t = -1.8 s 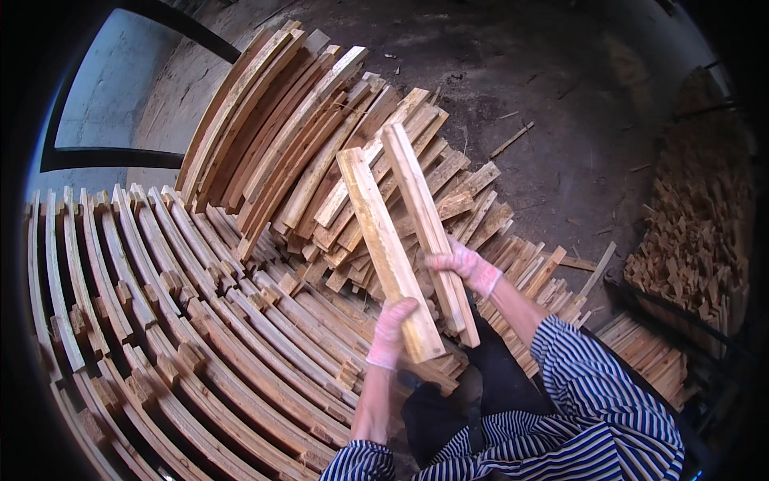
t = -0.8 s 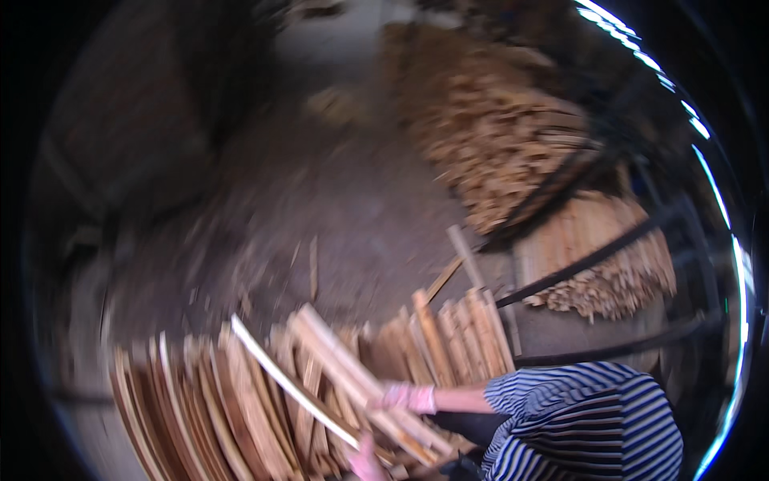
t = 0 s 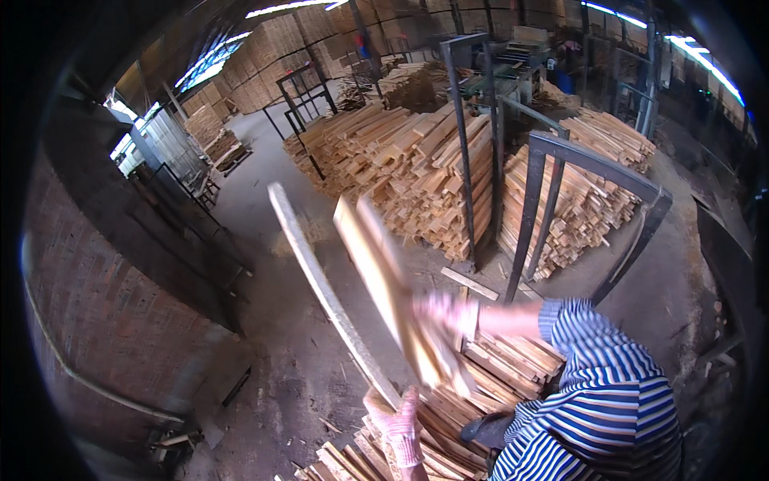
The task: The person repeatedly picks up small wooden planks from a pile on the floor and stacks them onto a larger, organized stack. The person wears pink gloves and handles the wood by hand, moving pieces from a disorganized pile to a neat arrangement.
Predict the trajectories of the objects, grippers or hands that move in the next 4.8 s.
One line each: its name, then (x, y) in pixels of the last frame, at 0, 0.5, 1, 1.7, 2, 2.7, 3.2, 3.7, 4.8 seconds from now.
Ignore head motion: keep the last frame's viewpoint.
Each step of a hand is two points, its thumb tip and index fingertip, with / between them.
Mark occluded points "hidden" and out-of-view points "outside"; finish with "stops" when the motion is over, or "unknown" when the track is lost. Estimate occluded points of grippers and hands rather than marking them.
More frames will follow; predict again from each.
bundle of short wooden planks: (396, 295) (386, 227) (256, 478) hidden hidden hidden hidden hidden hidden
long pale thin plank: (327, 298) (268, 360) outside hidden hidden hidden hidden outside hidden
left hand: (421, 390)/(381, 384) (378, 420)/(345, 416) outside unknown
right hand: (417, 302)/(414, 302) (409, 234)/(394, 241) outside unknown

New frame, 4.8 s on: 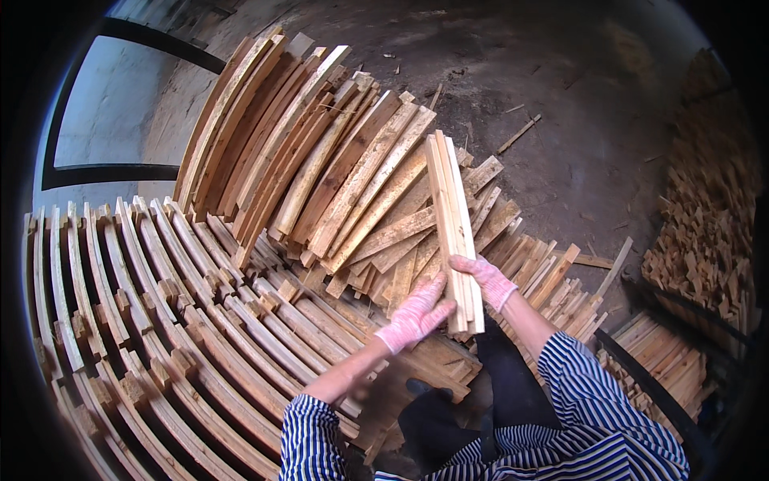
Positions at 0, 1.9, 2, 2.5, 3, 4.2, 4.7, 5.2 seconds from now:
pair of brown wooden planks: (447, 234) hidden hidden hidden hidden outside outside outside
pair of pale wooden planks: (464, 231) hidden hidden hidden hidden outside outside outside

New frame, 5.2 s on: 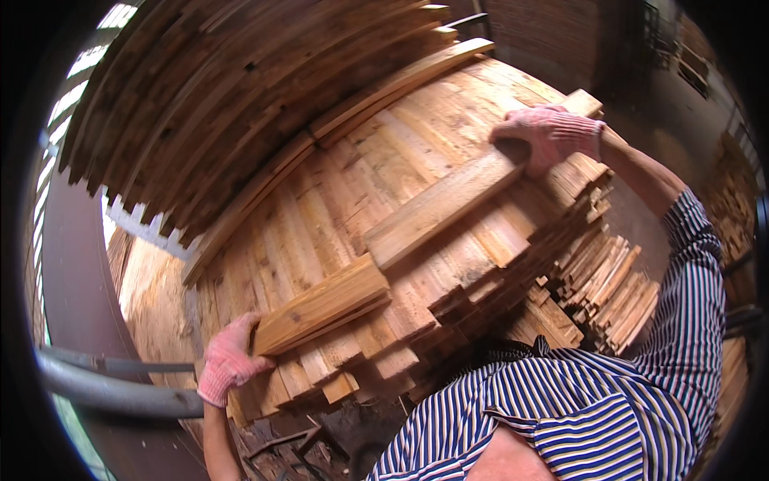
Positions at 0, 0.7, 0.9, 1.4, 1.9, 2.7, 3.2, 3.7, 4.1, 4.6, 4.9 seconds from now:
pair of brown wooden planks: (294, 319) (296, 305) (303, 305) (290, 304) hidden hidden hidden hidden hidden hidden hidden
pair of pale wooden planks: (481, 180) (488, 168) (493, 163) (492, 165) hidden hidden hidden hidden hidden hidden hidden
yellowish narrow plank: hidden hidden hidden hidden hidden hidden (453, 414) (453, 414) (466, 417) (489, 414) (489, 408)
pale narrow plank: hidden hidden hidden hidden hidden hidden hidden (486, 400) (486, 400) (470, 412) (474, 406)
left hand: (272, 362)/(262, 315) (260, 368)/(253, 323) (263, 359)/(250, 312) (354, 366)/(347, 330) (466, 356)/(458, 337) (401, 378)/(383, 379) (464, 444)/(463, 447) (502, 431)/(492, 431) (472, 425)/(458, 418) (483, 415)/(479, 403) (481, 414)/(477, 403)
right hand: (532, 171)/(497, 140) (530, 170)/(495, 150) (539, 170)/(509, 144) (508, 180)/(482, 145) (672, 193)/(687, 171) (712, 349)/(719, 339) unknown

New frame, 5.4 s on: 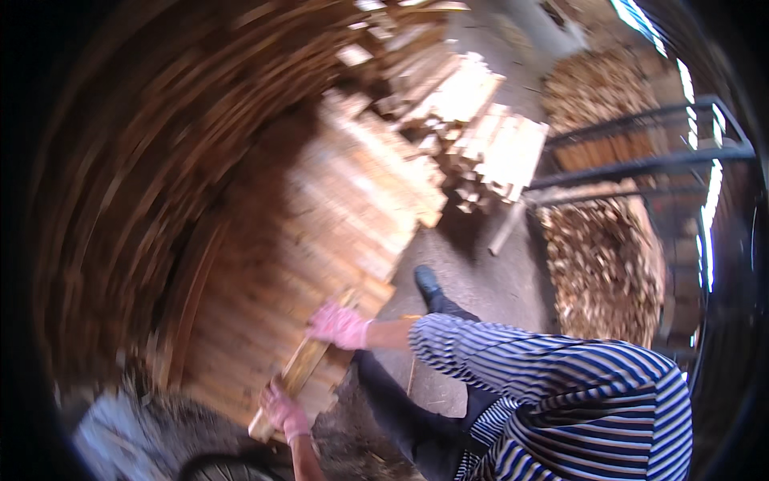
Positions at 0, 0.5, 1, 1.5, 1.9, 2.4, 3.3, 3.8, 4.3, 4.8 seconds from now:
pale wooden slat: hidden hidden (532, 164) (534, 162) (557, 148) (430, 162) (393, 148) (397, 126) (398, 133) hidden
knotty pinkish plank: hidden hidden hidden hidden (527, 169) (393, 198) (359, 216) (371, 152) (369, 159) (369, 159)
flat pinkish plank: hidden hidden hidden hidden (553, 150) (428, 166) (378, 188) (389, 191) (417, 136) (423, 126)
left hand: (288, 394)/(277, 378) (324, 347)/(296, 332) (509, 188)/(493, 181) (499, 180)/(478, 172) (526, 128)/(523, 147) (424, 181)/(404, 184) (370, 179)/(359, 188) (349, 161)/(351, 177) (399, 124)/(370, 148) (394, 189)/(349, 153)
right hand: (326, 327)/(310, 325) (465, 230)/(479, 209) (517, 171)/(533, 180) (525, 182)/(535, 183) (566, 167)/(541, 167) (461, 199)/(442, 176) (409, 163)/(405, 161) (401, 155)/(394, 136) (410, 163)/(399, 145) (400, 137)/(401, 119)

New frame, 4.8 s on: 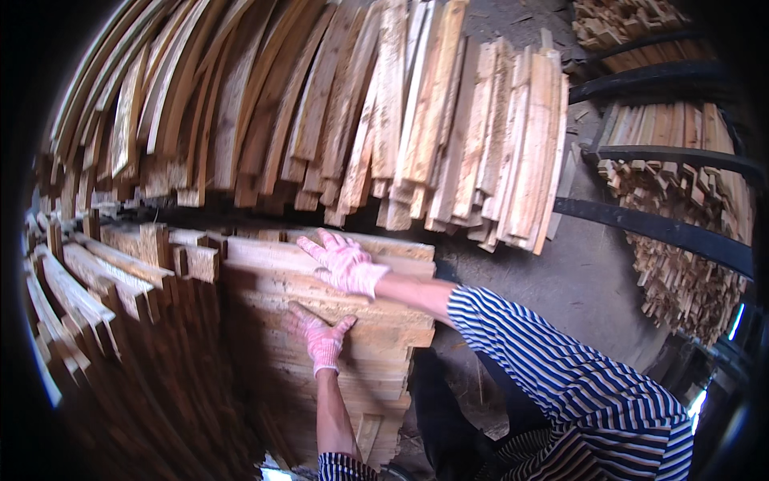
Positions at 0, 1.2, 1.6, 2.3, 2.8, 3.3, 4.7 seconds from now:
flat pinkish plank: (327, 250) (311, 257) hidden hidden hidden hidden hidden
orange-brown plank: hidden (425, 268) (339, 266) (324, 268) stops
orange plank with a knot at its end: hidden (441, 281) (342, 342) (397, 308) (429, 299) (444, 261) (423, 201)
left hand: (353, 317)/(290, 307) (409, 265)/(439, 249) (306, 355)/(323, 325) (421, 343)/(399, 324) (379, 301)/(329, 255) (476, 308)/(460, 289) (454, 238)/(439, 238)
right hand: (317, 270)/(304, 238) (488, 334)/(486, 269) (355, 290)/(335, 264) (411, 359)/(410, 314) (411, 331)/(427, 306) (497, 201)/(520, 181) (471, 161)/(508, 161)

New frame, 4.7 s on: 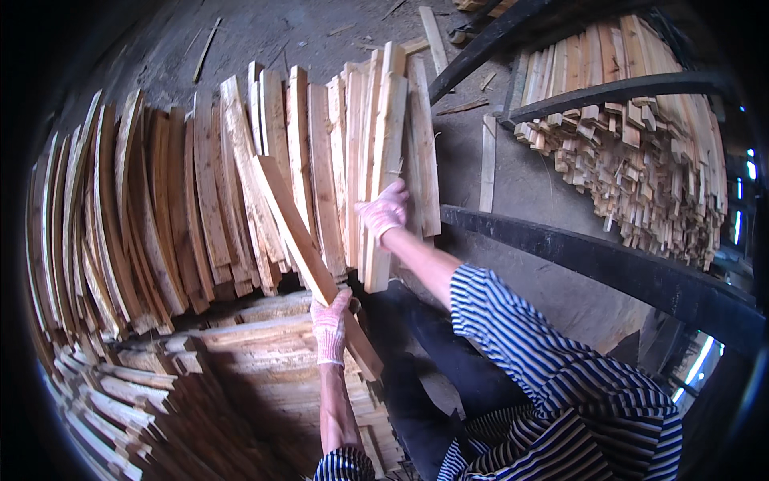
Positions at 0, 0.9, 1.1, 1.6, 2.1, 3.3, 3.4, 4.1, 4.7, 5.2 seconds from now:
orange plank with a knot at its end: (315, 267) (389, 306) (358, 294) (348, 356) (346, 376) outside outside (358, 449) (373, 448) (347, 458)
pair of cream wooden planks: (383, 168) (334, 299) (333, 329) (331, 381) (332, 407) outside outside (359, 468) (367, 468) (349, 472)
thick tan plank: (417, 150) (417, 150) (417, 150) (368, 164) (389, 160) outside outside (278, 444) (263, 394) (271, 438)
left hand: (347, 290)/(340, 290) (353, 307)/(354, 294) (368, 338)/(363, 317) (379, 398)/(366, 378) (371, 404)/(364, 388) outside outside/(314, 476) (361, 464)/(352, 452) (375, 468)/(359, 457) (348, 465)/(339, 438)
right hand: (356, 204)/(395, 188) (386, 352)/(394, 306) (360, 325)/(366, 289) (351, 258)/(391, 211) (400, 230)/(404, 203) outside outside/(304, 475) (286, 434)/(269, 429) (258, 388)/(253, 386) (363, 454)/(339, 441)

